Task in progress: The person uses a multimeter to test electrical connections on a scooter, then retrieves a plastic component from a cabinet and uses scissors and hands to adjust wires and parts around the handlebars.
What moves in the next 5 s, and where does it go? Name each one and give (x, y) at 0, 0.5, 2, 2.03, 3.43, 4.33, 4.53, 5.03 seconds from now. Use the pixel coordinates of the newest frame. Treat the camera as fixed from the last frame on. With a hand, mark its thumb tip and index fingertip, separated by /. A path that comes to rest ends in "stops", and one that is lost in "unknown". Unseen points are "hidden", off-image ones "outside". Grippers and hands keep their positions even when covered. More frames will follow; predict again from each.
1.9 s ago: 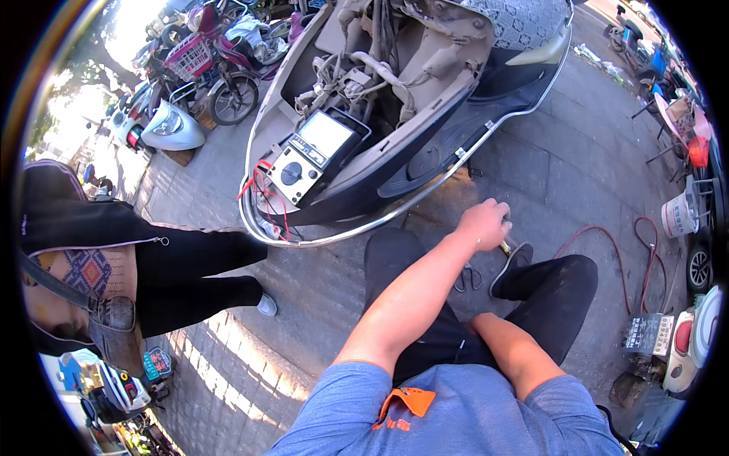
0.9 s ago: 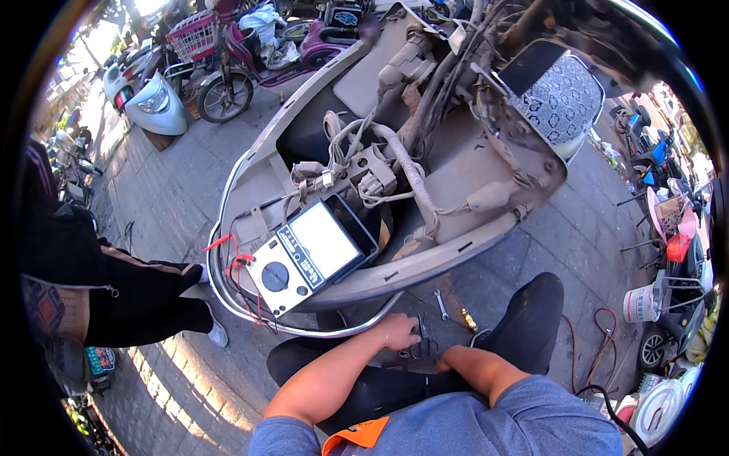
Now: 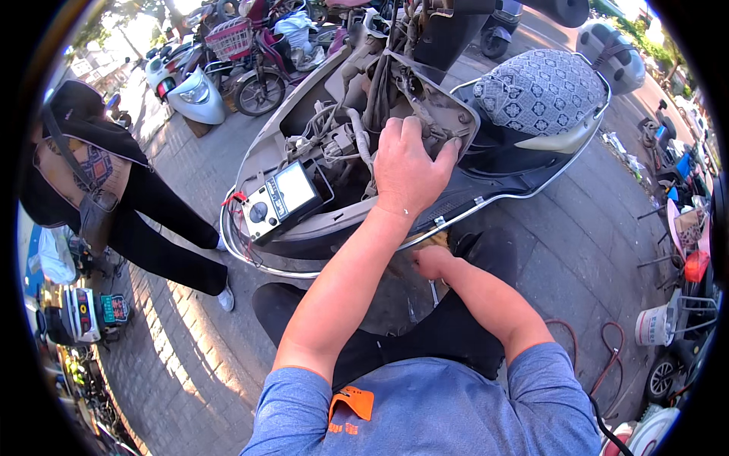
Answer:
gray wiring harness with connector boot: (420, 114) (420, 120) (366, 94) (365, 92) (382, 89) (384, 109) stops
left hand: (448, 141)/(422, 133) (443, 146)/(422, 145) (373, 50)/(376, 52) (372, 47)/(375, 51) (373, 75)/(384, 76) (369, 71)/(389, 72) stops
right hand: (414, 266)/(416, 261) (398, 283)/(399, 275) (439, 69)/(438, 54) (432, 70)/(432, 56) (380, 143)/(392, 140) (387, 57)/(385, 58) (396, 65)/(397, 63) (407, 51)/(408, 54)

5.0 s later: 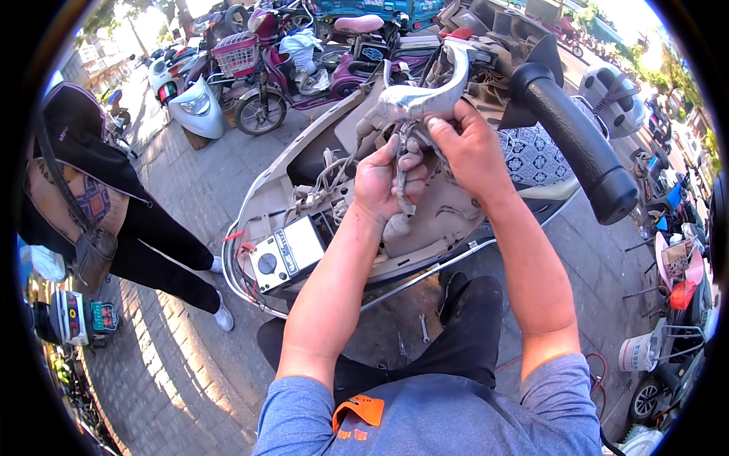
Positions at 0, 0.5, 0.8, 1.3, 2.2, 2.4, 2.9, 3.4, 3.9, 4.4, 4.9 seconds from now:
gray wiring harness with connector boot: (402, 177) (403, 172) (399, 173) (403, 168) (415, 168) (395, 166) (390, 170) (391, 170) (407, 170) (413, 170) (403, 170)
left hand: (391, 133)/(413, 144) (392, 133)/(411, 148) (390, 136)/(408, 150) (393, 130)/(411, 142) (416, 120)/(411, 129) (403, 118)/(404, 127) (400, 113)/(403, 117) (397, 121)/(399, 127) (410, 127)/(410, 133) (416, 127)/(415, 137) (409, 127)/(416, 134)
right hand: (431, 123)/(430, 123) (422, 121)/(423, 114) (429, 114)/(437, 114) (441, 130)/(443, 120) (432, 119)/(432, 107) (418, 116)/(425, 106) (431, 113)/(444, 112) (437, 130)/(444, 129) (429, 121)/(436, 107) (427, 114)/(434, 110) (440, 111)/(444, 109)

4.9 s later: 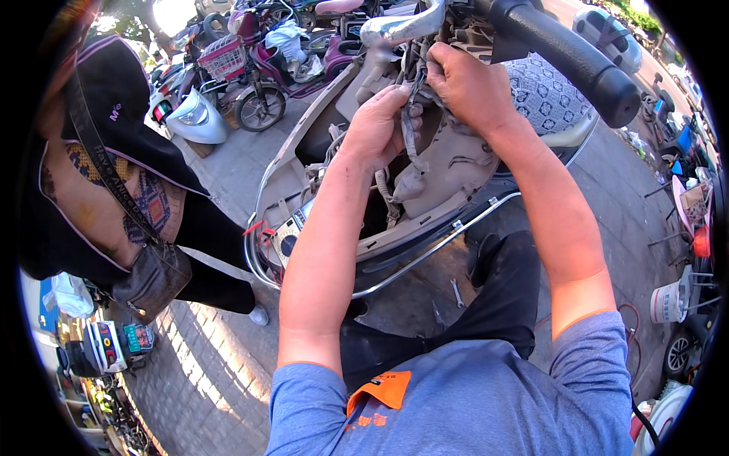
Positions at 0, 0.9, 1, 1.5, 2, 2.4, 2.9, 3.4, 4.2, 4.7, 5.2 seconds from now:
left hand: (406, 86)/(414, 92) (402, 89)/(418, 99) (402, 89)/(418, 98) (400, 92)/(416, 97) (400, 89)/(417, 98) (402, 90)/(419, 97) (401, 94)/(419, 102) (405, 93)/(413, 94) (407, 103)/(398, 95) (399, 104)/(395, 97) (392, 95)/(387, 85)
right hand: (434, 66)/(438, 64) (433, 86)/(439, 80) (429, 85)/(436, 80) (430, 76)/(436, 74) (426, 72)/(437, 73) (428, 67)/(434, 68) (431, 105)/(437, 100) (436, 109)/(442, 104) (421, 91)/(423, 84) (454, 86)/(447, 84) (424, 79)/(433, 67)

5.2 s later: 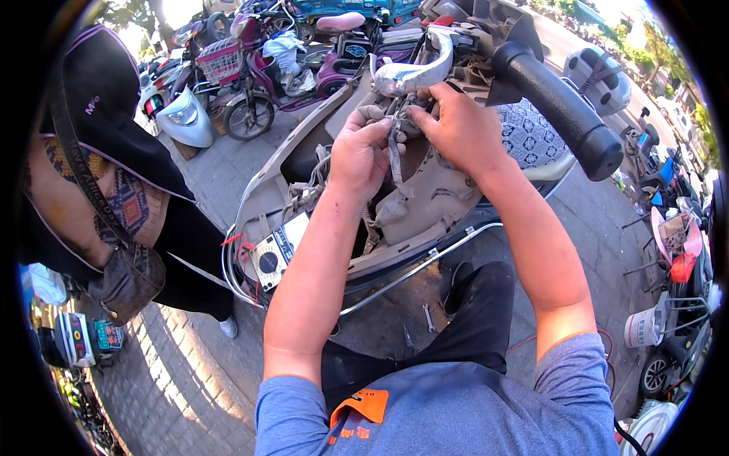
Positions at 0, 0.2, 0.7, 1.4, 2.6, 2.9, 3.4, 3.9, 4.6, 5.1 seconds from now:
metal scissors: (408, 339) (408, 339) (408, 339) (408, 339) hidden hidden hidden (429, 323) (427, 277) (457, 268)
gray wiring harness with connector boot: (394, 155) (386, 157) (371, 168) (393, 161) hidden hidden (396, 163) (396, 163) (396, 163) (387, 153)
left hand: (385, 122)/(381, 112) (378, 118)/(381, 107) (402, 116)/(404, 111) (412, 99)/(414, 109) (427, 312)/(427, 313) (421, 313)/(421, 314) (407, 307)/(407, 305) (438, 333)/(441, 297) (445, 271)/(442, 266) (395, 99)/(381, 91)
right hand: (418, 109)/(428, 98) (418, 109)/(430, 103) (421, 108)/(431, 109) (438, 240)/(429, 232) (386, 308)/(388, 308) (383, 310)/(384, 310) (386, 304)/(384, 305) (443, 298)/(443, 296) (425, 320)/(425, 288) (433, 304)/(429, 282)

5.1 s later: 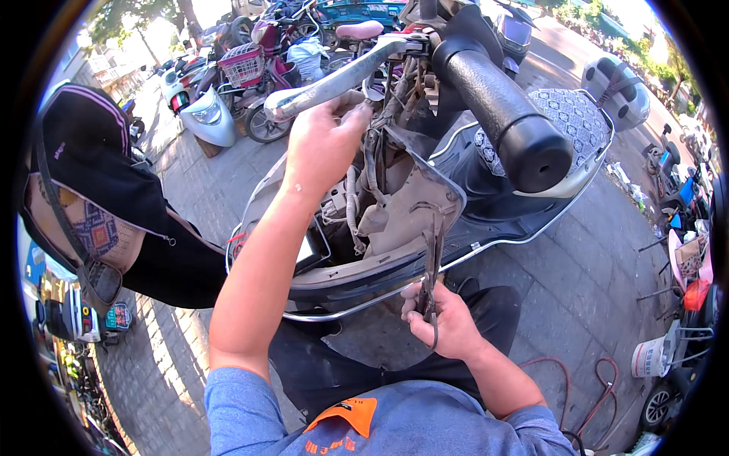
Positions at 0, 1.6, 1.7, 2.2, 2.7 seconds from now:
metal scissors: (431, 285) (494, 199) (479, 196) (473, 200) (479, 217)
left hand: (371, 113)/(363, 105) (397, 108)/(396, 100) (396, 109)/(396, 102) (388, 102)/(387, 94) (397, 117)/(388, 115)
right hand: (409, 318)/(407, 296) (432, 206)/(460, 189) (427, 200)/(448, 184) (436, 198)/(447, 186) (450, 206)/(454, 198)

